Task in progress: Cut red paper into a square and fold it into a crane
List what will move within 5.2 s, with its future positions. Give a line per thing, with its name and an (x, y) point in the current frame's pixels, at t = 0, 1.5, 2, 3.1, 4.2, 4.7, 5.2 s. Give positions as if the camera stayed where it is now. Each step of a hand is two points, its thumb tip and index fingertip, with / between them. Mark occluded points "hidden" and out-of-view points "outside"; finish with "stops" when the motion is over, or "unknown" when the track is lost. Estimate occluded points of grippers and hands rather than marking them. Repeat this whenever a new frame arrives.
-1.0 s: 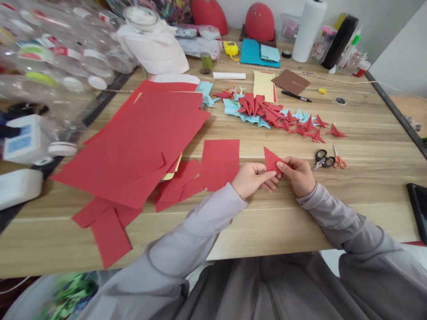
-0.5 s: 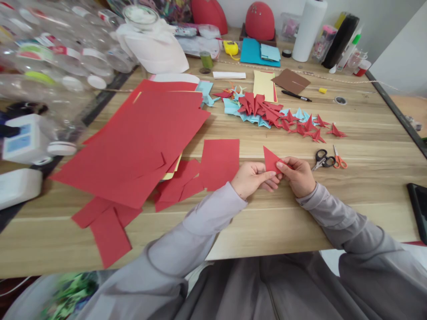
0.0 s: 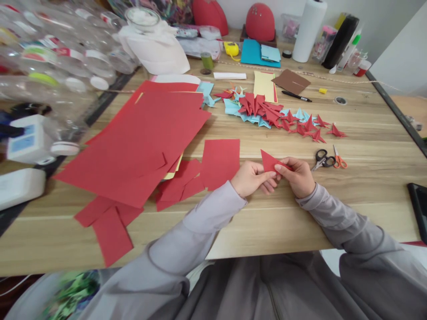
left hand: (280, 174)/(278, 180) (278, 165)/(274, 172) (281, 171)/(277, 174) (279, 172)/(275, 173) (278, 169)/(275, 174) (282, 171)/(270, 176) (274, 165)/(265, 172)
right hand: (274, 167)/(276, 169) (290, 151)/(281, 167) (275, 165)/(276, 173) (274, 165)/(283, 175) (284, 154)/(285, 166) (272, 168)/(277, 175) (285, 155)/(289, 167)

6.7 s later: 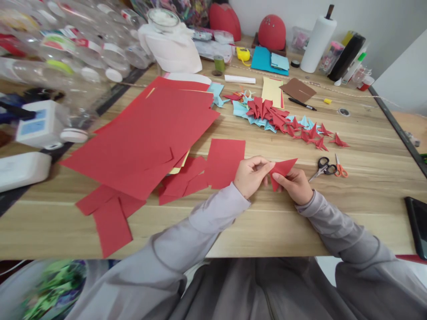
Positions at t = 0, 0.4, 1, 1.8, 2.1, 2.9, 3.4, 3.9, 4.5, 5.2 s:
small folded red paper: (281, 170) (280, 170) (279, 171) (279, 182) (278, 182) (281, 182) (286, 174) (279, 172) (267, 172) (267, 173)
left hand: (278, 163)/(271, 173) (275, 160)/(268, 176) (277, 167)/(271, 174) (278, 174)/(276, 180) (276, 174)/(274, 180) (280, 176)/(273, 187) (272, 171)/(269, 183) (277, 165)/(273, 170) (275, 164)/(266, 174) (281, 169)/(274, 173)
right hand: (273, 175)/(274, 184) (272, 176)/(270, 181) (283, 166)/(279, 166) (278, 171)/(281, 176) (278, 169)/(280, 176) (280, 170)/(282, 176) (292, 159)/(292, 165) (287, 164)/(287, 169) (276, 174)/(278, 178) (273, 177)/(277, 180)

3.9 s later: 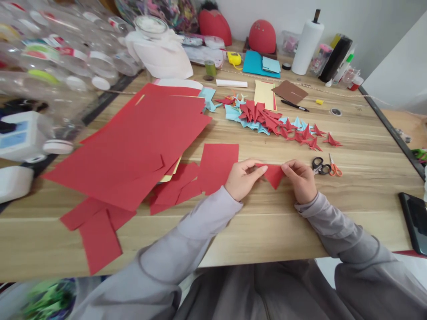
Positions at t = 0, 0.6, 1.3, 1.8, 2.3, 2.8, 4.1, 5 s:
small folded red paper: (274, 174) (261, 175) (261, 176) (259, 181) (270, 169) (272, 173) (281, 178) (270, 176)
left hand: (271, 168)/(267, 173) (268, 166)/(260, 177) (274, 171)/(268, 176) (261, 159)/(263, 170) (274, 176)/(279, 166) (282, 184)/(276, 165) (275, 169)/(279, 171) (273, 170)/(273, 167)
right hand: (281, 166)/(281, 170) (270, 177)/(273, 180) (268, 180)/(272, 182) (267, 181)/(273, 185) (278, 167)/(279, 179) (275, 173)/(281, 172) (280, 176)/(277, 175) (276, 172)/(276, 174)

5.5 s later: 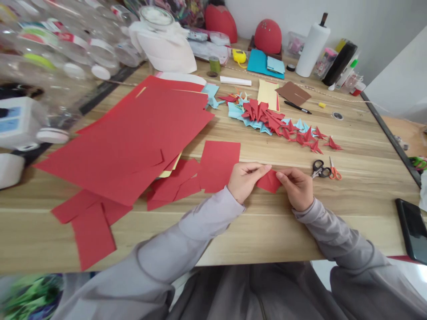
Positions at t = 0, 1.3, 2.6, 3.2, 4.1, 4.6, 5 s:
small folded red paper: (269, 181) (280, 172) (273, 174) (275, 173) (275, 173) (272, 180) (273, 178)
left hand: (273, 166)/(272, 174) (282, 178)/(278, 170) (278, 170)/(277, 174) (281, 172)/(271, 181) (270, 168)/(270, 162) (275, 174)/(276, 171) (277, 176)/(277, 174)
right hand: (277, 174)/(276, 176) (289, 164)/(287, 166) (281, 167)/(277, 175) (282, 167)/(279, 173) (278, 171)/(276, 175) (274, 175)/(273, 175) (274, 176)/(271, 178)

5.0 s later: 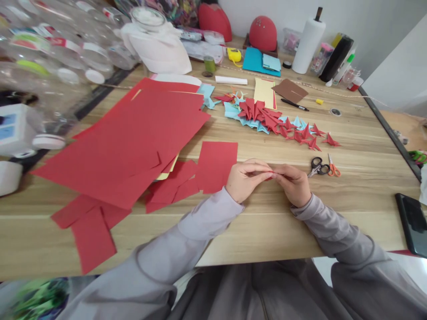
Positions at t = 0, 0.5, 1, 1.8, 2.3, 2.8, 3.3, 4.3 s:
small folded red paper: (270, 177) (270, 176) (269, 175) (265, 170) (264, 168) (265, 168) (266, 168) (266, 164)
left hand: (274, 175)/(274, 173) (275, 176)/(271, 178) (276, 176)/(272, 177) (265, 160)/(264, 164) (268, 163)/(265, 166) (269, 164)/(265, 166) (269, 164)/(266, 164) (273, 175)/(265, 163)
right hand: (272, 175)/(269, 177) (270, 177)/(267, 179) (270, 176)/(268, 178) (275, 169)/(273, 178) (269, 175)/(270, 181) (268, 177)/(271, 182) (275, 169)/(276, 174) (277, 168)/(275, 169)

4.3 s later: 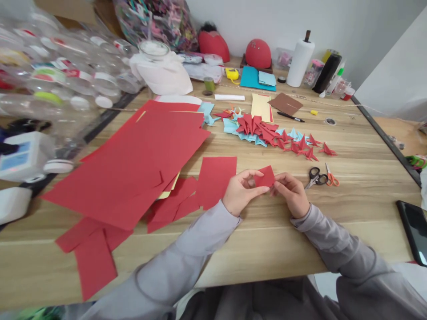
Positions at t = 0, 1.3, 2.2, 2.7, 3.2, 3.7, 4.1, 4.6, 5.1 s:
small folded red paper: (265, 178) (269, 180) (271, 181) (272, 182) (272, 183) (269, 185) (268, 186) (275, 181) (274, 181)
left hand: (271, 189)/(263, 177) (269, 184)/(268, 182) (271, 192)/(268, 195) (270, 193)/(271, 198) (274, 196)/(272, 200) (280, 195)/(274, 197) (280, 196)/(274, 197) (281, 201)/(275, 197) (280, 195)/(273, 199)
right hand: (275, 182)/(274, 182) (271, 188)/(271, 187) (274, 183)/(278, 181) (274, 181)/(279, 180) (274, 180)/(281, 181) (272, 183)/(279, 184) (271, 184)/(279, 184) (276, 178)/(283, 180) (277, 178)/(284, 179)

